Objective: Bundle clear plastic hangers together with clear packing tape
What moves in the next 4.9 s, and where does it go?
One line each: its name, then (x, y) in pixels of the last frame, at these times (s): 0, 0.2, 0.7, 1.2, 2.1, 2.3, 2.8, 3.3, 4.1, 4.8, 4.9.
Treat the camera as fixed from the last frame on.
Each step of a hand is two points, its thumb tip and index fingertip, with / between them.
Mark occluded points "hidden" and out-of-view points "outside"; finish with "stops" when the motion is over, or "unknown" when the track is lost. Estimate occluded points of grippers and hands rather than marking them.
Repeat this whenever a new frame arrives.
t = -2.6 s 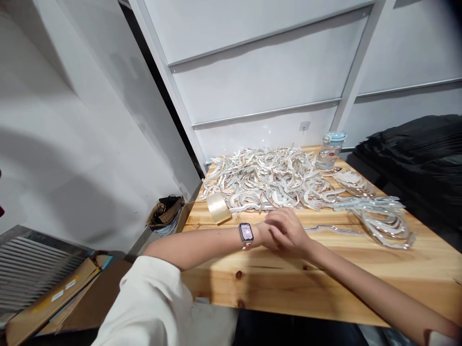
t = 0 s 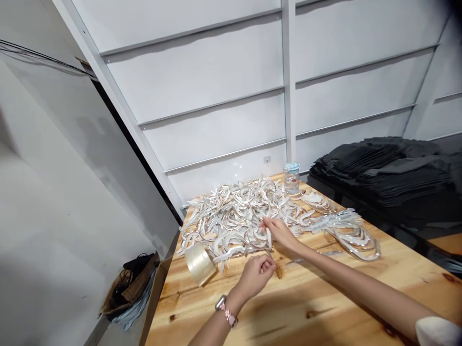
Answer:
small bunch of curved plastic hangers: hidden hidden (257, 179) (252, 201) (233, 189) (232, 187) (246, 183) (241, 198) (260, 176) (271, 171) (267, 177)
left hand: (275, 267)/(276, 271) (275, 267)/(276, 271) (275, 271)/(276, 274) (274, 274)/(276, 275) (278, 277)/(278, 276) (277, 276)/(278, 276) (254, 230)/(256, 229) (219, 197)/(222, 198) (216, 193)/(235, 206) (225, 202)/(222, 201) (226, 203)/(222, 203)
right hand: (264, 217)/(259, 228) (250, 203)/(251, 202) (256, 190)/(257, 188) (247, 208)/(250, 206) (233, 196)/(234, 192) (234, 196)/(235, 192) (244, 189)/(248, 189) (233, 201)/(232, 202) (248, 189)/(245, 191) (261, 185)/(261, 189) (264, 179)/(262, 186)

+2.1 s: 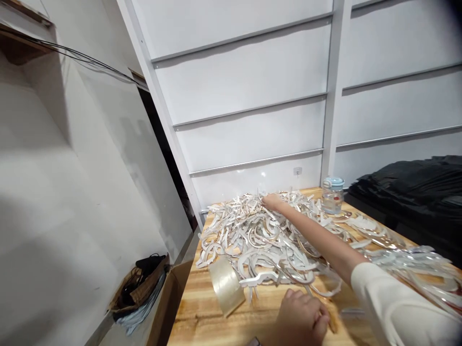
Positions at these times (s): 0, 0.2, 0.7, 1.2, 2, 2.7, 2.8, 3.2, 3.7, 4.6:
small bunch of curved plastic hangers: (261, 197) (260, 195) (283, 192) (283, 209) (338, 184) (372, 178) (364, 186) (352, 196) (353, 185) (394, 182)
left hand: (325, 322)/(325, 320) (325, 320)/(325, 320) (309, 255)/(309, 253) (256, 205)/(258, 206) (281, 200)/(298, 220) (298, 214)/(287, 211) (301, 215)/(288, 214) (336, 223)/(319, 228) (348, 230)/(335, 234) (355, 264)/(331, 300)
right hand: (261, 205)/(262, 201) (263, 205)/(264, 201) (281, 199)/(285, 200) (274, 211)/(271, 213) (322, 200)/(311, 202) (359, 196)/(351, 202) (367, 189)/(352, 198) (354, 222)/(345, 198) (367, 199)/(340, 200) (373, 213)/(351, 208)

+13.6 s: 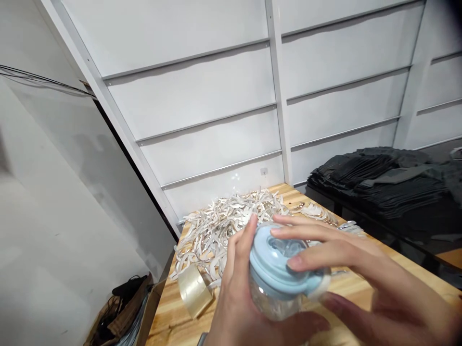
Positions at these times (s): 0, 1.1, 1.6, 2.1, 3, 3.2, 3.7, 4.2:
clear water bottle with blue lid: (284, 271) (290, 182) (290, 188) (299, 190) stops
small bunch of curved plastic hangers: hidden hidden hidden (292, 342) outside outside outside outside
right hand: (314, 305)/(289, 265) (283, 168)/(285, 159) (279, 178)/(282, 173) (286, 267)/(273, 250) outside outside outside outside

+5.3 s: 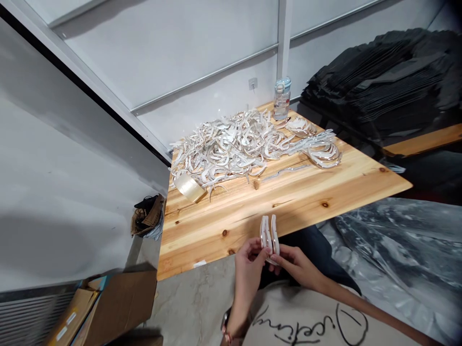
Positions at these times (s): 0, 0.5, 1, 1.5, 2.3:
left hand: (270, 248)/(268, 245) (257, 250)/(263, 261) (262, 249)/(265, 257) (268, 248)/(271, 253) (274, 269)/(278, 265)
right hand: (270, 256)/(266, 261) (270, 254)/(268, 261) (269, 258)/(270, 268) (271, 259)/(274, 275) (274, 261)/(277, 278)

